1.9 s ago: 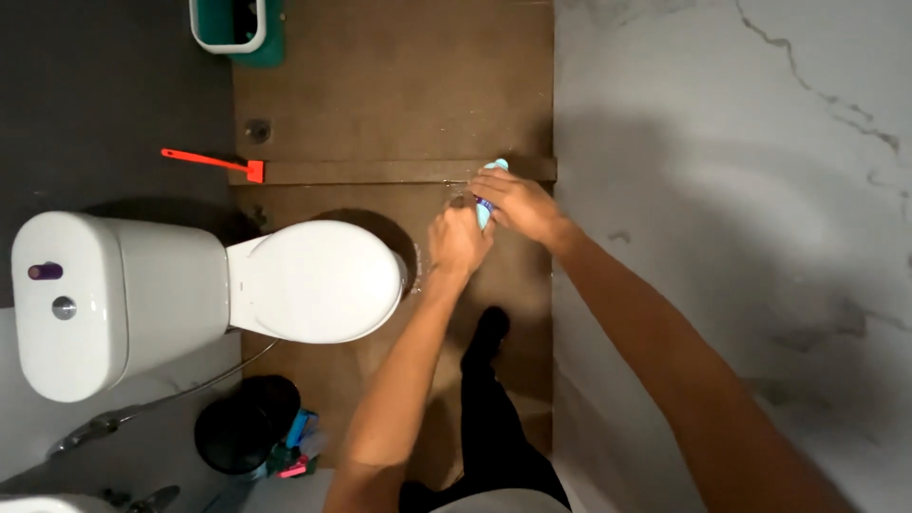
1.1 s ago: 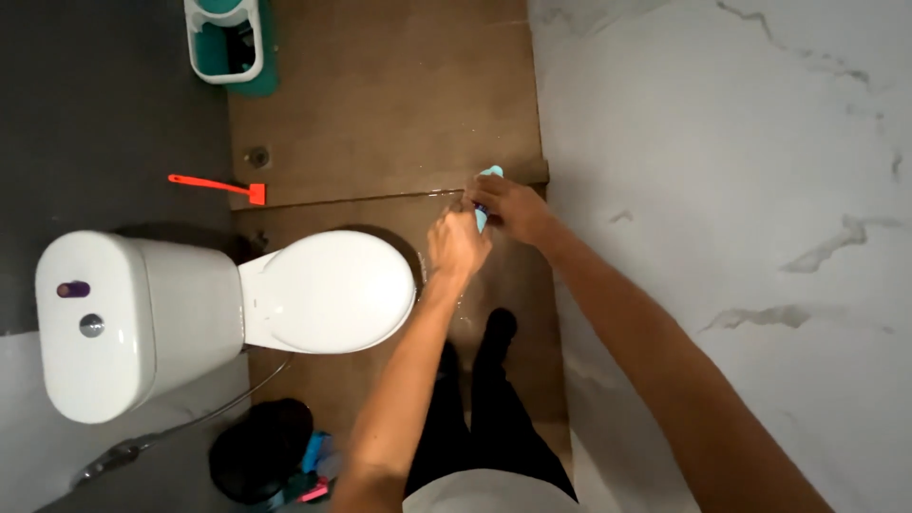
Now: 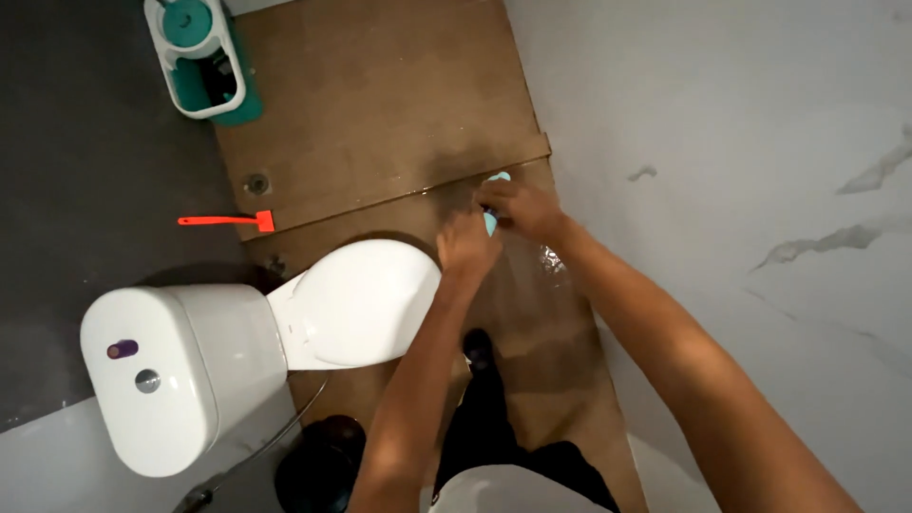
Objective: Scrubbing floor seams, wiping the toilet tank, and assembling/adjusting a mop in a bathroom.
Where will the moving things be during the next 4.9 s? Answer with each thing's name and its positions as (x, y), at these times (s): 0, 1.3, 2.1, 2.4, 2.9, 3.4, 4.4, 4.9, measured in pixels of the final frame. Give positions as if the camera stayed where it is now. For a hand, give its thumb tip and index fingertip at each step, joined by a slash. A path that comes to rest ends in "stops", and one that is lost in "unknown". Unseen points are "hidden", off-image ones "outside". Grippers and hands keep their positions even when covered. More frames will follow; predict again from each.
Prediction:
light blue cleaner bottle: (493, 204) (489, 219) (486, 225) (492, 228) (481, 222) (476, 214) (477, 208) (479, 217)
left hand: (496, 231)/(480, 217) (496, 242)/(478, 240) (491, 245)/(472, 237) (496, 246)/(478, 238) (489, 242)/(462, 218) stops
right hand: (495, 223)/(476, 201) (496, 239)/(473, 213) (488, 240)/(467, 222) (497, 245)/(474, 226) (486, 240)/(462, 217) (478, 231)/(456, 212) (477, 223)/(459, 206) (482, 234)/(458, 213)

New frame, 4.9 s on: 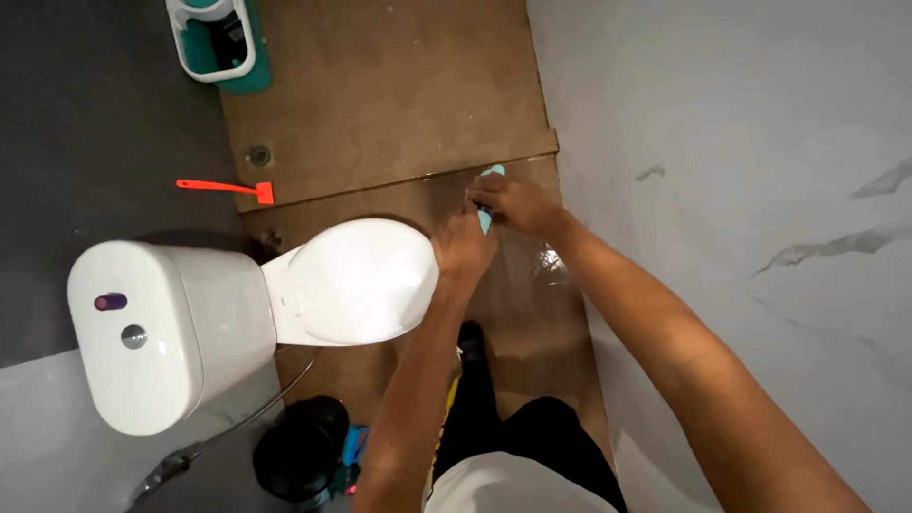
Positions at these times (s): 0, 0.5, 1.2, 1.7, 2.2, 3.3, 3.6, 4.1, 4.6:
light blue cleaner bottle: (489, 200) (481, 205) (475, 209) (482, 213) (516, 207) (557, 235) (562, 234) (529, 205) (545, 200)
left hand: (493, 227)/(467, 196) (489, 231)/(466, 212) (481, 237)/(458, 213) (491, 237)/(469, 225) (520, 233)/(500, 215) (573, 252)/(549, 258) (577, 250)/(555, 257) (540, 228)/(514, 217) (552, 238)/(524, 213)
right hand: (490, 217)/(469, 193) (483, 221)/(462, 200) (477, 224)/(455, 205) (485, 231)/(463, 210) (519, 228)/(494, 206) (565, 239)/(541, 228) (567, 235)/(545, 225) (555, 231)/(557, 188) (524, 219)/(562, 173)

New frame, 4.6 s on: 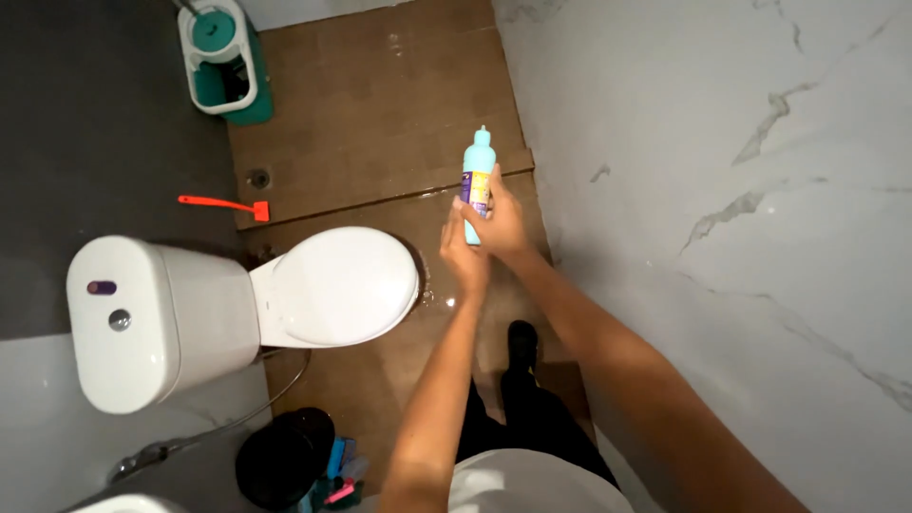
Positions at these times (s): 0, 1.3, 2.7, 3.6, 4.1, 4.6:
light blue cleaner bottle: (477, 187) (540, 236) (587, 270) (561, 256) (525, 223) (518, 213)
left hand: (485, 221)/(457, 197) (536, 237)/(548, 209) (583, 278)/(595, 249) (557, 262)/(570, 236) (520, 227)/(532, 202) (510, 209)/(523, 190)
right hand: (459, 203)/(495, 164) (548, 247)/(557, 231) (602, 282)/(606, 265) (574, 275)/(578, 254) (531, 238)/(539, 222) (526, 226)/(530, 211)

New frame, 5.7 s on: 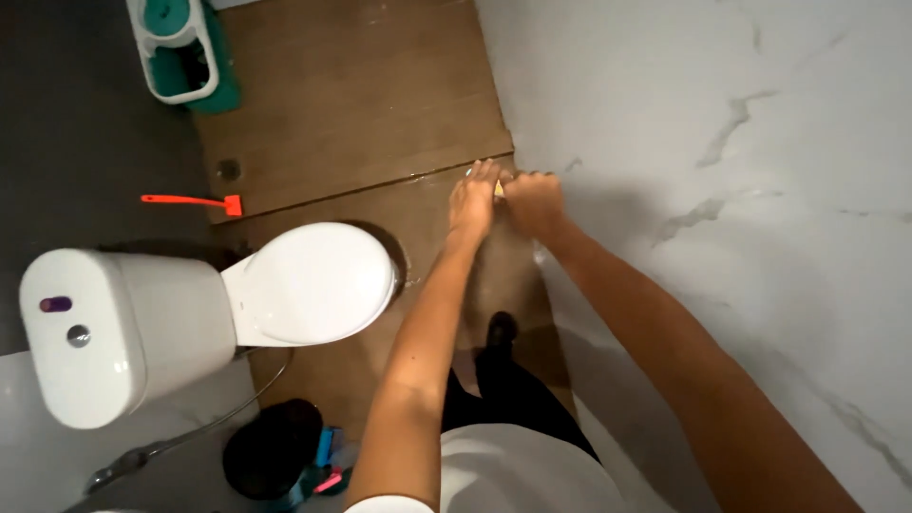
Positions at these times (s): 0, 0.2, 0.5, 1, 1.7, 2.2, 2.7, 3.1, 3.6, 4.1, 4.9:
light blue cleaner bottle: (499, 188) (528, 182) (556, 182) (533, 205) (395, 207) (322, 196) (303, 176) (313, 183) (342, 181) (398, 173) (461, 172)
left hand: (494, 195)/(497, 170) (520, 186)/(527, 161) (551, 188)/(561, 165) (537, 204)/(540, 193) (389, 194)/(397, 198) (323, 198)/(324, 185) (301, 187)/(287, 155) (309, 206)/(303, 170) (341, 194)/(331, 167) (395, 182)/(388, 160) (462, 183)/(457, 157)
right hand: (508, 196)/(510, 183) (535, 188)/(540, 181) (565, 191)/(569, 177) (541, 212)/(548, 201) (404, 217)/(411, 211) (321, 209)/(318, 186) (310, 190)/(312, 169) (314, 197)/(320, 180) (349, 194)/(352, 180) (408, 178)/(409, 172) (469, 181)/(473, 174)

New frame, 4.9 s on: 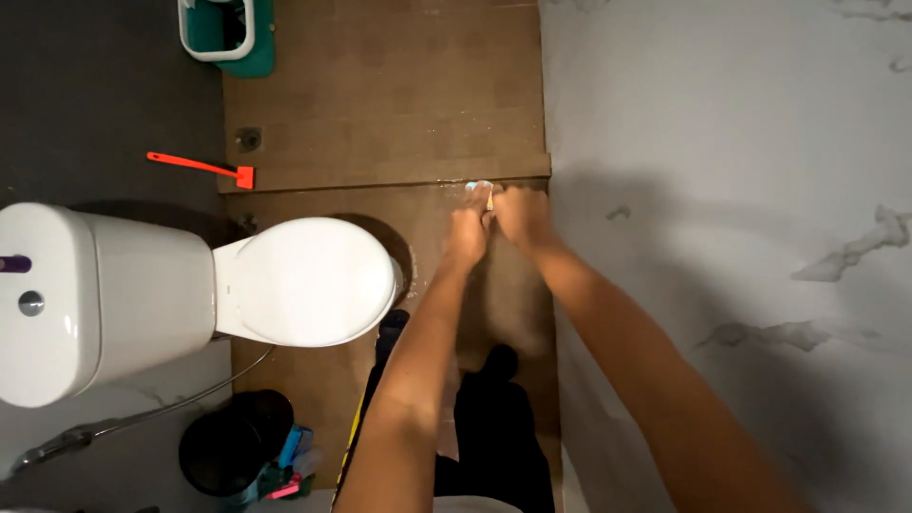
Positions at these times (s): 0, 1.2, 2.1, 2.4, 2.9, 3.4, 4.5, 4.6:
light blue cleaner bottle: (490, 200) (321, 161) (370, 195) (423, 199) (521, 213) (595, 228) (605, 233) (594, 230)
left hand: (490, 213)/(489, 183) (316, 181)/(310, 150) (367, 206)/(358, 180) (422, 213)/(417, 188) (519, 224)/(520, 197) (587, 241)/(597, 213) (600, 244)/(609, 218) (585, 244)/(598, 217)
right hand: (497, 211)/(503, 204) (336, 169)/(336, 160) (384, 209)/(383, 193) (432, 222)/(436, 195) (527, 227)/(533, 216) (597, 242)/(605, 237) (616, 250)/(615, 242) (605, 249)/(606, 240)

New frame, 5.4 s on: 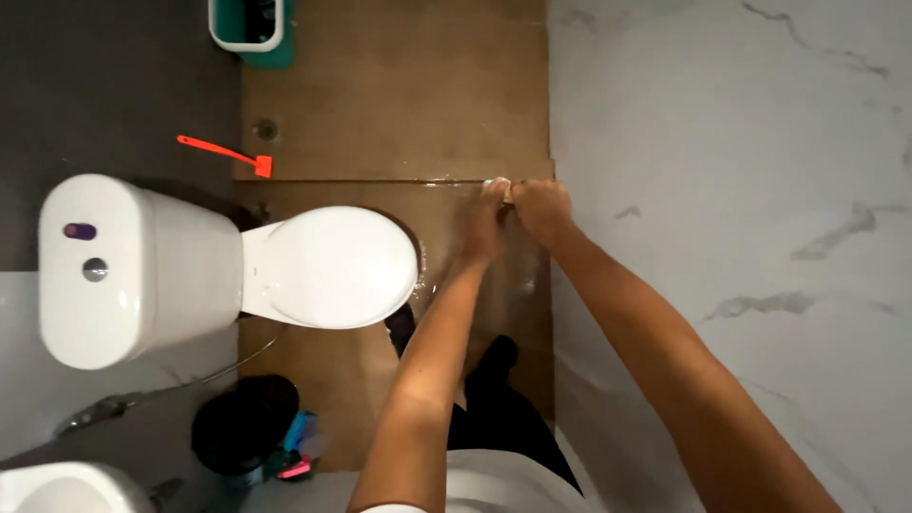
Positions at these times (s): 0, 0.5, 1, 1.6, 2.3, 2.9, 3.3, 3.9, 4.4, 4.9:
light blue cleaner bottle: (507, 192) (410, 147) (323, 122) (348, 26) outside (177, 39) (106, 121) (89, 161) (62, 164) (65, 185)
left hand: (503, 203)/(505, 182) (396, 141)/(404, 143) (314, 135)/(307, 108) (351, 45)/(318, 27) outside (205, 54)/(152, 32) (143, 137)/(55, 110) (88, 162)/(35, 157) (75, 166)/(28, 164) (78, 182)/(30, 188)
right hand: (522, 199)/(520, 194) (423, 161)/(427, 154) (337, 138)/(341, 127) (364, 50)/(362, 11) outside (180, 39)/outside (106, 139)/(71, 100) (123, 164)/(60, 139) (79, 165)/(24, 141) (93, 186)/(31, 164)

